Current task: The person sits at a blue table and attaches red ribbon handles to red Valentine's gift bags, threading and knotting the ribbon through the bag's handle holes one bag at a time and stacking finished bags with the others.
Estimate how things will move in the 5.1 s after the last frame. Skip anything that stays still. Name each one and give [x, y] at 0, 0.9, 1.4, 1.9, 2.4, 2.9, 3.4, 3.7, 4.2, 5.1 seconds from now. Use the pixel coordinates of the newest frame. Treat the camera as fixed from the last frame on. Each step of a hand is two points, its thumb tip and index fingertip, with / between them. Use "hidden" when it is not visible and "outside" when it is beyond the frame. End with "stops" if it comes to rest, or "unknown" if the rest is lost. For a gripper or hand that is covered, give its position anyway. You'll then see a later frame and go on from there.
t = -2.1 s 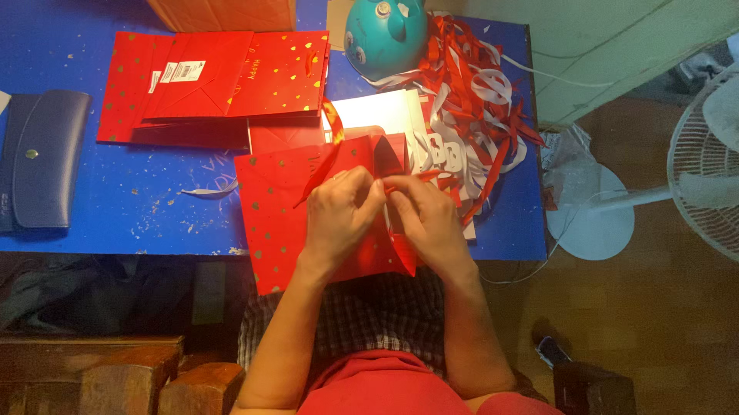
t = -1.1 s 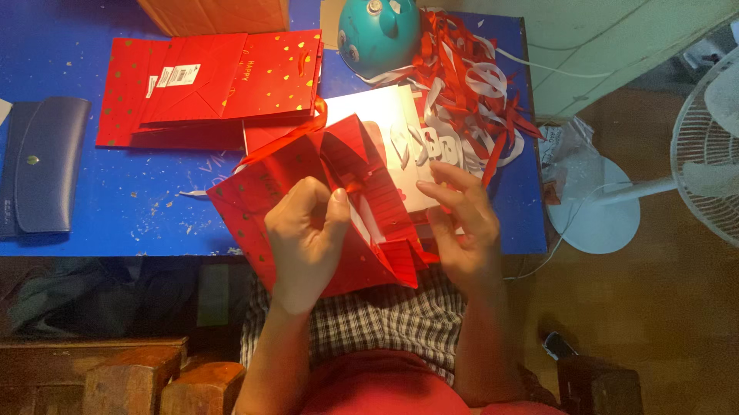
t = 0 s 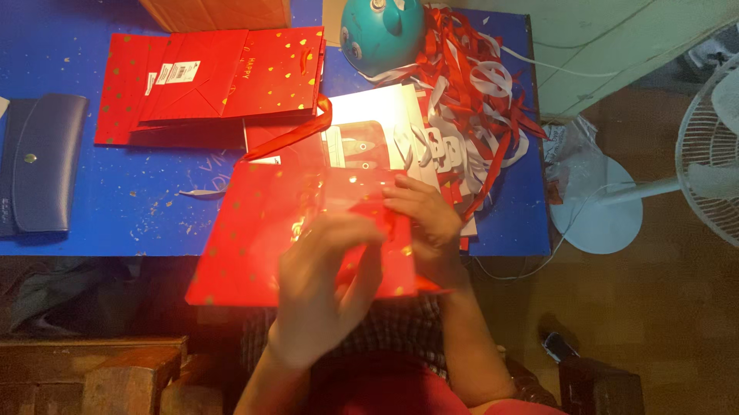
red gift bag with gold hearts: [306, 234] [327, 174] [326, 174] [329, 174] [333, 175] [333, 175] [333, 175] [333, 175] [315, 172] [313, 177]
red ribbon handle: hidden hidden hidden [439, 170] [385, 184] [372, 183] [422, 207] [432, 217] [427, 237] [376, 214]
left hand: [375, 249]/[369, 233] [420, 204]/[390, 161] [401, 191]/[386, 169] [407, 197]/[401, 181] [383, 185]/[382, 184] [319, 171]/[326, 167] [419, 214]/[422, 209] [428, 223]/[426, 215] [395, 206]/[373, 185] [371, 199]/[364, 203]
right hand: [388, 221]/[389, 199] [476, 165]/[477, 152] [466, 161]/[476, 145] [425, 182]/[430, 176] [398, 210]/[399, 204] [434, 201]/[439, 196] [433, 214]/[430, 202] [440, 213]/[441, 206] [459, 195]/[464, 187] [380, 207]/[384, 204]

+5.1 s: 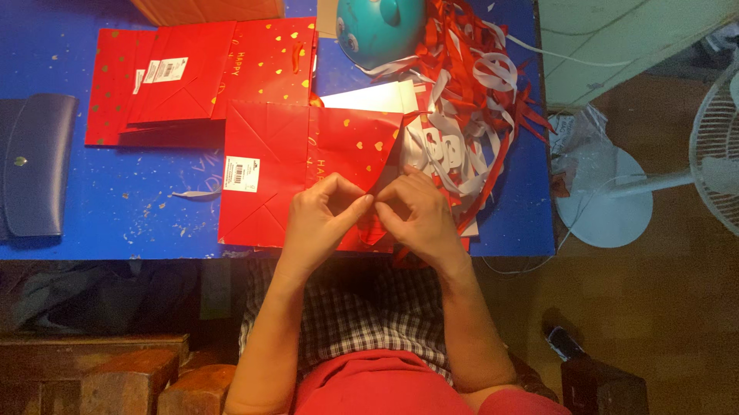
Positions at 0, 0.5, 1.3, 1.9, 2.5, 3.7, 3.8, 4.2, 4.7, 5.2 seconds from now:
red gift bag with gold hearts: [308, 176] [308, 177] [307, 180] [308, 180] [309, 178] [312, 179] [314, 177] [320, 195] [323, 213] [322, 214]
red ribbon handle: [374, 213] [375, 212] [351, 197] [339, 188] [331, 198] [312, 181] [326, 202] [258, 221] [352, 244] [355, 250]
left hand: [368, 197]/[361, 201] [368, 201]/[362, 202] [363, 210]/[362, 194] [365, 208]/[360, 197] [362, 201]/[360, 200] [347, 209]/[347, 202] [325, 211]/[323, 210] [143, 222]/[174, 206] [351, 170]/[360, 157] [351, 176]/[358, 156]
right hand: [378, 205]/[382, 202] [378, 207]/[386, 203] [383, 213]/[380, 205] [381, 213]/[384, 214] [381, 213]/[381, 211] [389, 191]/[390, 189] [393, 187]/[396, 185] [403, 196]/[395, 182] [401, 198]/[401, 187] [387, 191]/[389, 175]

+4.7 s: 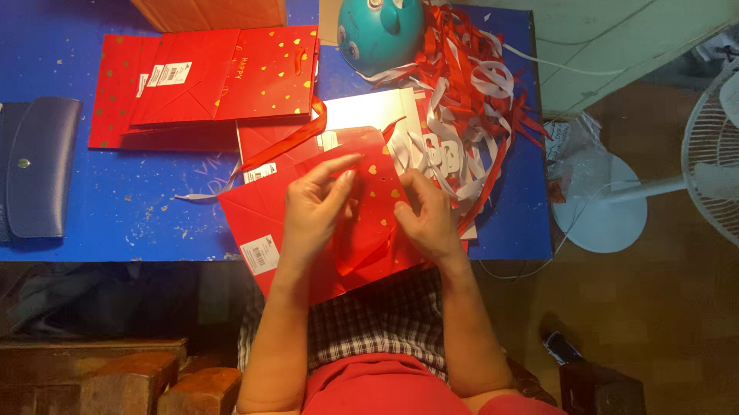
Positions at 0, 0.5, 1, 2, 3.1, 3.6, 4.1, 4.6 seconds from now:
red ribbon handle: [352, 248] [355, 254] [366, 248] [371, 240] [378, 245] [384, 214] [400, 182] [402, 181]
left hand: [351, 174]/[360, 162] [351, 181]/[358, 160] [369, 191]/[374, 180] [374, 191]/[371, 188] [383, 188]/[365, 190] [385, 194]/[363, 195] [383, 187]/[367, 194] [382, 186]/[366, 194]
right hand: [400, 202]/[401, 192] [386, 195]/[388, 179] [386, 197]/[388, 180] [388, 200]/[392, 175] [406, 198]/[391, 186] [388, 206]/[381, 190] [416, 179]/[423, 162] [424, 173]/[423, 170]

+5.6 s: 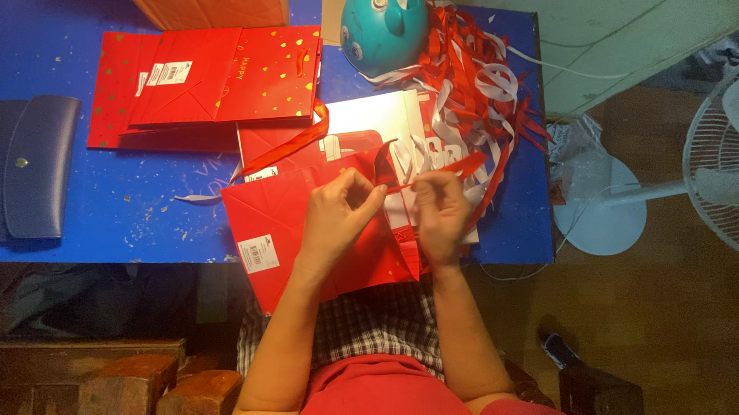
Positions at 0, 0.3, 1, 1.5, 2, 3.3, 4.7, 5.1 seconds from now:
red gift bag with gold hearts: [321, 226] [322, 226] [311, 230] [306, 213] [295, 170] [244, 82] stops
red ribbon handle: [433, 176] [428, 167] [392, 185] [358, 202] hidden hidden hidden hidden
red and white gift bag with toaster picture: [335, 141] [335, 141] [335, 141] [335, 141] [335, 141] [308, 182] [334, 194] [377, 136]
left hand: [383, 188]/[368, 197] [378, 184]/[365, 195] [363, 198]/[347, 221] [327, 193]/[317, 226] [390, 248]/[378, 244] [365, 180]/[352, 128] [360, 221]/[342, 170] [345, 262]/[351, 265]
right hand: [419, 181]/[419, 179] [480, 175]/[485, 149] [385, 273]/[375, 222] [393, 280]/[391, 218] [407, 185]/[408, 153] [445, 187]/[436, 175] [392, 238]/[395, 200] [466, 189]/[485, 143]

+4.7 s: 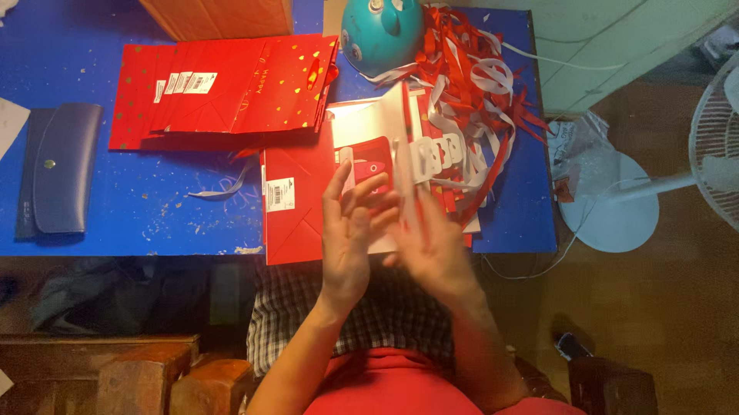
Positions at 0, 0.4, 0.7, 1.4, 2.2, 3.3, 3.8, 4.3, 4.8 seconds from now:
red and white gift bag with toaster picture: [337, 184] [378, 127] [257, 77] stops
bunch of flat red and white gift bags: [375, 225] [375, 225] [375, 225] [335, 182] [324, 188] [325, 188] [311, 180] [319, 188] [319, 189]
left hand: [363, 211]/[345, 164] [349, 247]/[354, 248] [357, 222]/[365, 221] [397, 200]/[386, 142] [334, 177]/[323, 140] [355, 182]/[340, 127] [319, 177]/[289, 126] [317, 169]/[312, 137] [334, 185]/[308, 134]
right hand: [395, 229]/[398, 193] [466, 179]/[483, 134] [386, 144]/[397, 104] [443, 177]/[441, 159] [368, 242]/[365, 202] [371, 259]/[367, 232] [391, 238]/[409, 197] [317, 268]/[315, 226] [360, 260]/[382, 207]

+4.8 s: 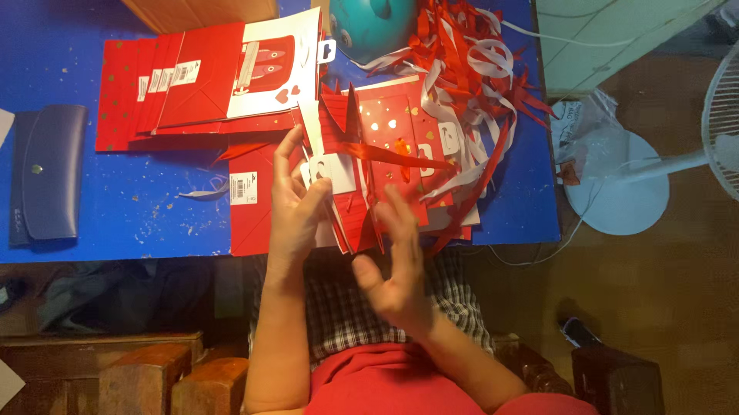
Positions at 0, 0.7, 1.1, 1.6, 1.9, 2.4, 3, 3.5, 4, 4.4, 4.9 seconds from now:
long red satin ribbon: [393, 157] [393, 157] [393, 157] [393, 134] [447, 129] [494, 106] hidden hidden hidden hidden hidden
left hand: [329, 180]/[300, 128] [319, 185]/[292, 135] [350, 193]/[319, 136] [342, 191]/[310, 133] [362, 192]/[323, 135] [405, 194]/[351, 135] [365, 185]/[337, 128] [342, 173]/[309, 110] [360, 187]/[342, 135] [432, 214]/[383, 141] [377, 234]/[390, 179]
right hand: [356, 257]/[377, 203] [318, 287]/[324, 224] [358, 261]/[346, 241] [426, 161]/[456, 112] [506, 180]/[549, 120] [577, 155]/[613, 68] [381, 195]/[373, 147] [369, 212]/[365, 199] [470, 176]/[441, 167] [437, 197]/[439, 162] [439, 216]/[437, 183]

